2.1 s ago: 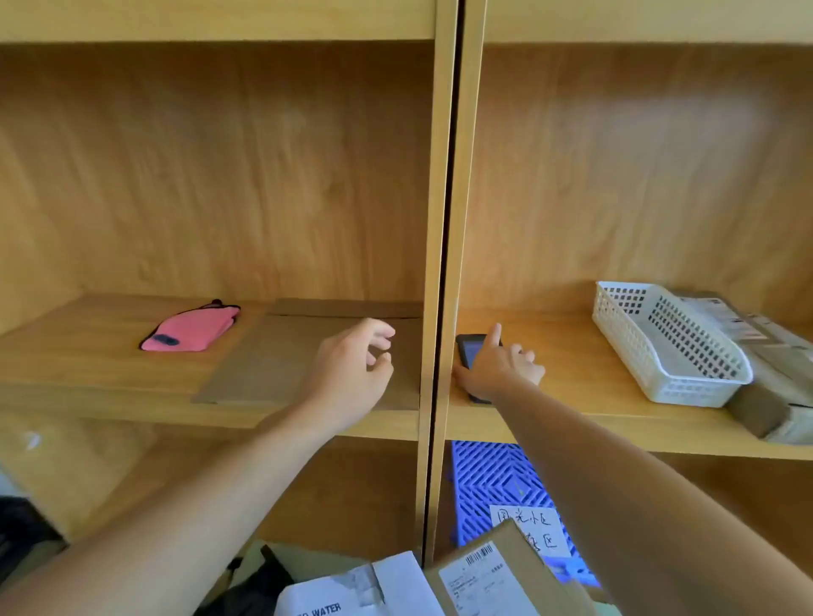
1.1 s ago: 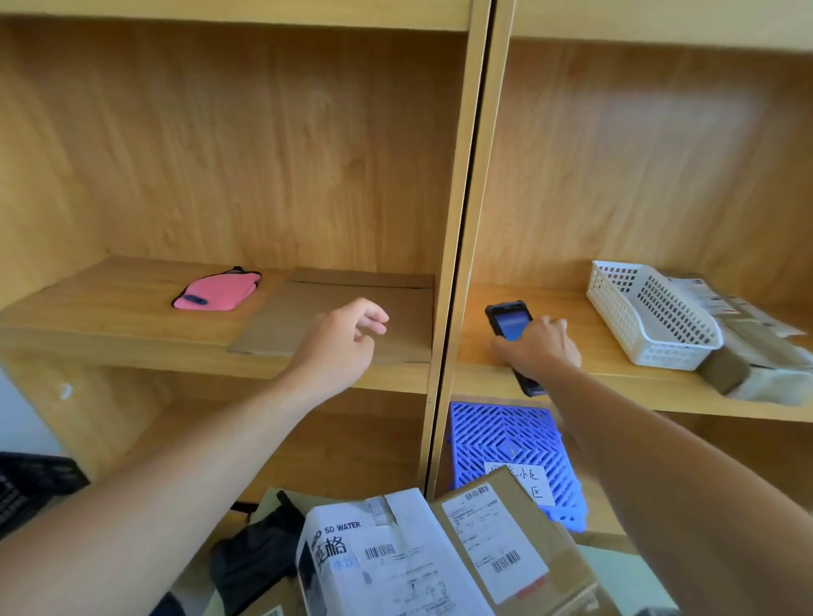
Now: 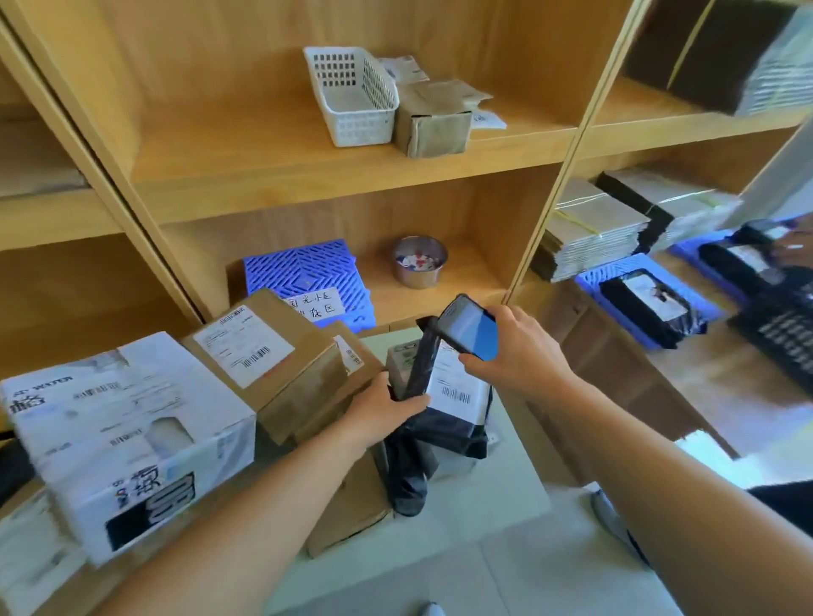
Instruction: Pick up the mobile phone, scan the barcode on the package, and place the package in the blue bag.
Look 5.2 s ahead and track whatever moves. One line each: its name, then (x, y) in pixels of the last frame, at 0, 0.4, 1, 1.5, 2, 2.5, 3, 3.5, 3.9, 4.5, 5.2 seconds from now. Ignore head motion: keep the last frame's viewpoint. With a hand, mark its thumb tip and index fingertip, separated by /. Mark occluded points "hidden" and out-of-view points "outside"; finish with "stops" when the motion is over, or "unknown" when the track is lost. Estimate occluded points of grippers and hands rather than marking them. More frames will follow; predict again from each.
black mobile phone scanner: (470, 330) (486, 356) (321, 342) outside outside outside (14, 385) (200, 395) (167, 387) outside outside
black plastic package with white label: (445, 387) (425, 384) (250, 311) outside outside outside stops
white printed carton: (130, 438) (130, 438) (130, 438) (130, 438) (130, 438) (130, 438) (130, 438) (123, 440) (82, 423) outside outside
left hand: (431, 395)/(402, 380) (407, 385)/(405, 385) (129, 274)/(135, 300) outside outside outside outside (22, 379)/(23, 397) outside outside outside
right hand: (459, 355)/(485, 311) (478, 381)/(494, 329) (319, 381)/(326, 297) outside outside outside outside/(45, 333) (185, 434)/(223, 355) (146, 429)/(191, 348) outside outside

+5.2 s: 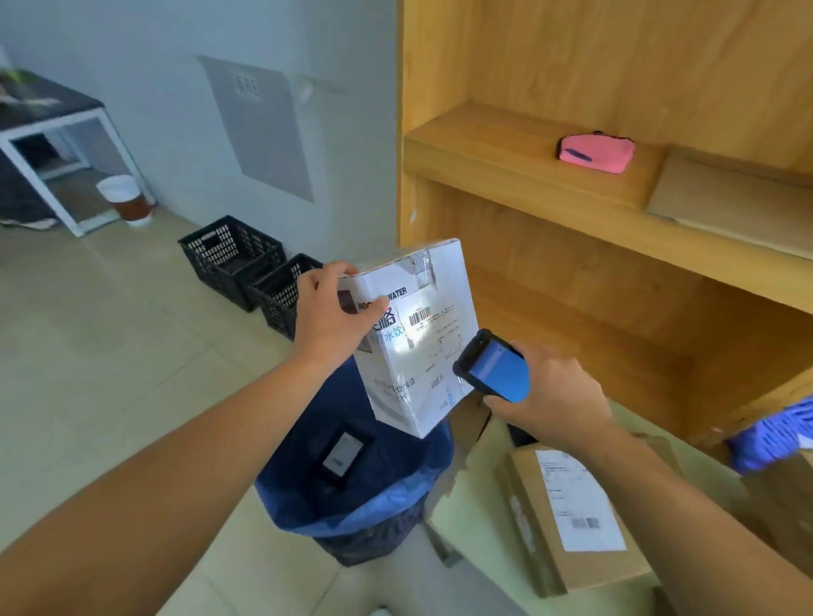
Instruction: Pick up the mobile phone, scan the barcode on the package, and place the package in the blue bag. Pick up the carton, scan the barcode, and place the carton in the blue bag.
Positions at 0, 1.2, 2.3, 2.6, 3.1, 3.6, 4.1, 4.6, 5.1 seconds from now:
black mobile phone scanner: (494, 368) (379, 438) outside outside outside outside outside outside outside
white printed carton: (413, 335) (355, 449) stops
left hand: (381, 302)/(357, 275) (330, 419)/(303, 394) (750, 396)/(731, 344) outside outside outside outside outside outside
right hand: (484, 398)/(507, 357) (367, 455)/(392, 424) outside outside outside outside outside outside outside

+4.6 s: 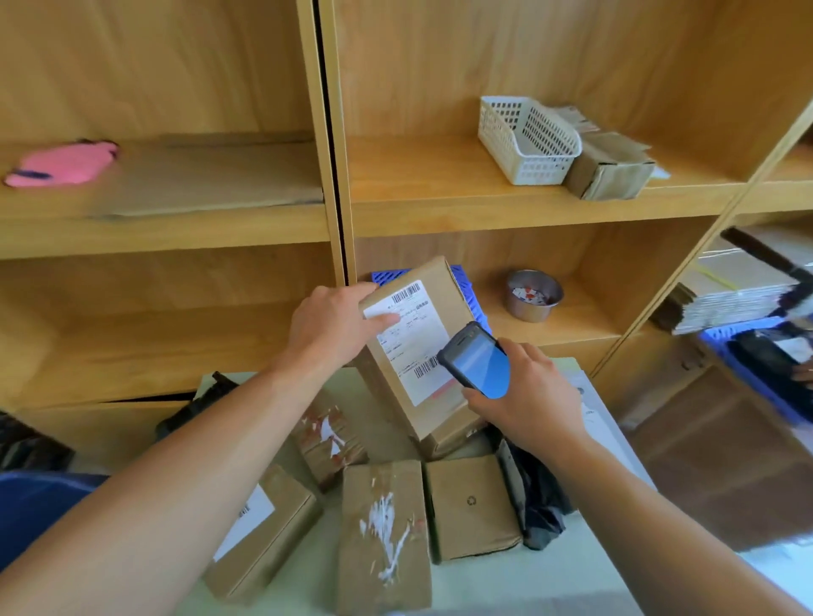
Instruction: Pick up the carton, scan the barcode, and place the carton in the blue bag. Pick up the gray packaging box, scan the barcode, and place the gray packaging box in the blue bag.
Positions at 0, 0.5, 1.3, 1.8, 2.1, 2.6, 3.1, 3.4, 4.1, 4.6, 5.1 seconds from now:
black mobile phone scanner: (478, 362) (360, 409) outside outside outside (2, 591) outside outside outside outside (713, 540)
brown carton with white and red label: (419, 345) (283, 391) outside outside outside outside stops
left hand: (397, 310)/(379, 286) (236, 364)/(215, 337) outside outside outside outside outside outside outside/(236, 577) (508, 566)/(513, 500) (620, 486)/(595, 432)
right hand: (468, 387)/(497, 343) (340, 446)/(388, 370) outside outside outside outside/(28, 561) outside outside outside outside (689, 558)/(741, 530)

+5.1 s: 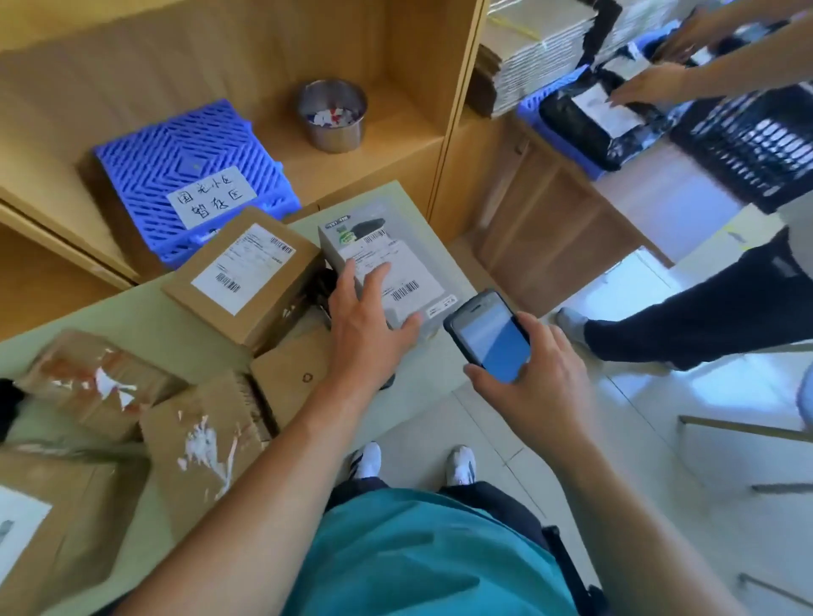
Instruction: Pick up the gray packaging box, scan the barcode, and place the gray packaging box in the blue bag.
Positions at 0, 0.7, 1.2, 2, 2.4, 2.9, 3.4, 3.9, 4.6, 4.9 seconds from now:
black mobile phone scanner: (490, 338) (528, 311) (542, 316) (326, 464) outside outside outside outside outside outside
gray packaging box: (387, 267) (385, 274) (371, 227) (74, 409) outside outside outside outside outside outside
left hand: (417, 315)/(384, 268) (423, 330)/(407, 290) (419, 331)/(410, 291) (190, 542)/(103, 539) outside outside outside outside outside outside
right hand: (468, 366)/(516, 315) (523, 337)/(536, 282) (541, 350)/(547, 282) (328, 533)/(331, 403) outside outside outside outside outside outside

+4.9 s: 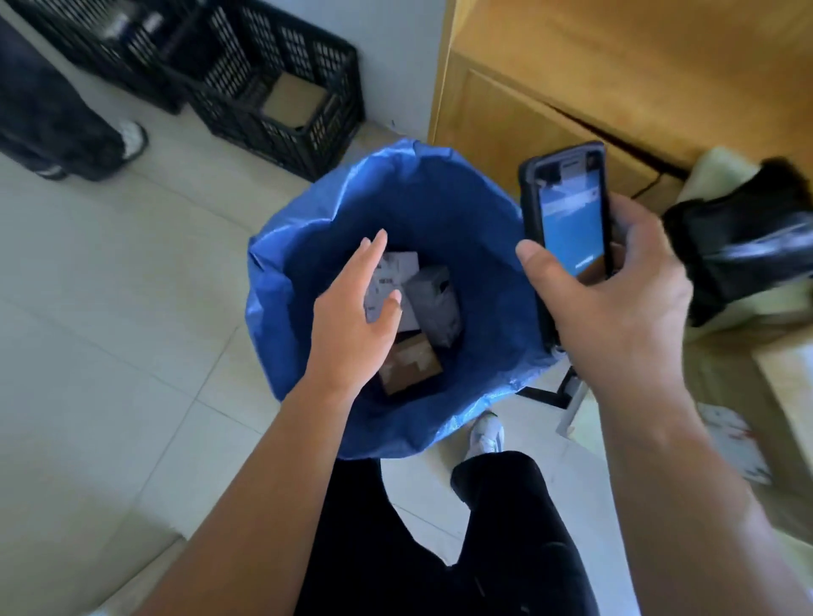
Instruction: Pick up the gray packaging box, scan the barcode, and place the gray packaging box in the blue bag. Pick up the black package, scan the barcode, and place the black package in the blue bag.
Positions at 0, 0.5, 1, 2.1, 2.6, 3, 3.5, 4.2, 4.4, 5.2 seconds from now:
black mobile phone scanner: (569, 229) outside hidden outside outside outside outside outside outside outside
left hand: (392, 290)/(379, 232) (558, 105)/outside unknown

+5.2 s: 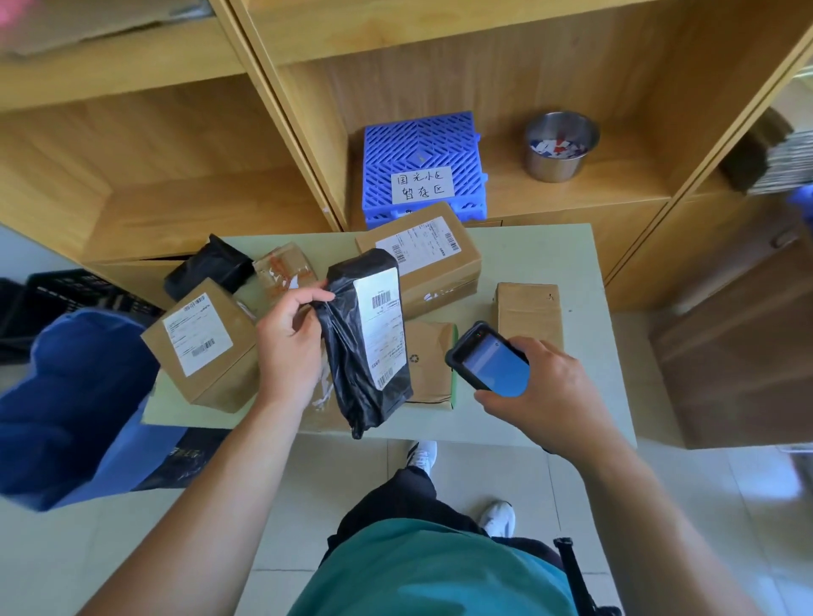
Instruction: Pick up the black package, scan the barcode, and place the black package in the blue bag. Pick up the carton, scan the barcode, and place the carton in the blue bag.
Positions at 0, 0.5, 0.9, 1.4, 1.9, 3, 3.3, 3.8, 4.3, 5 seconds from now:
black mobile phone scanner: (492, 363) (385, 384) (121, 408) outside outside outside outside (58, 438) (403, 493) (614, 388)
long black plastic package with white label: (366, 340) (258, 378) (19, 446) outside outside outside hidden hidden hidden hidden
left hand: (310, 317)/(333, 296) (198, 361)/(211, 337) outside outside outside outside outside (21, 341)/(38, 299) (323, 370)/(355, 324) (529, 351)/(538, 314)
right hand: (479, 392)/(505, 350) (367, 419)/(400, 358) (102, 449)/(136, 379) outside outside outside outside outside/(116, 408) (351, 498)/(453, 480) (578, 398)/(648, 377)

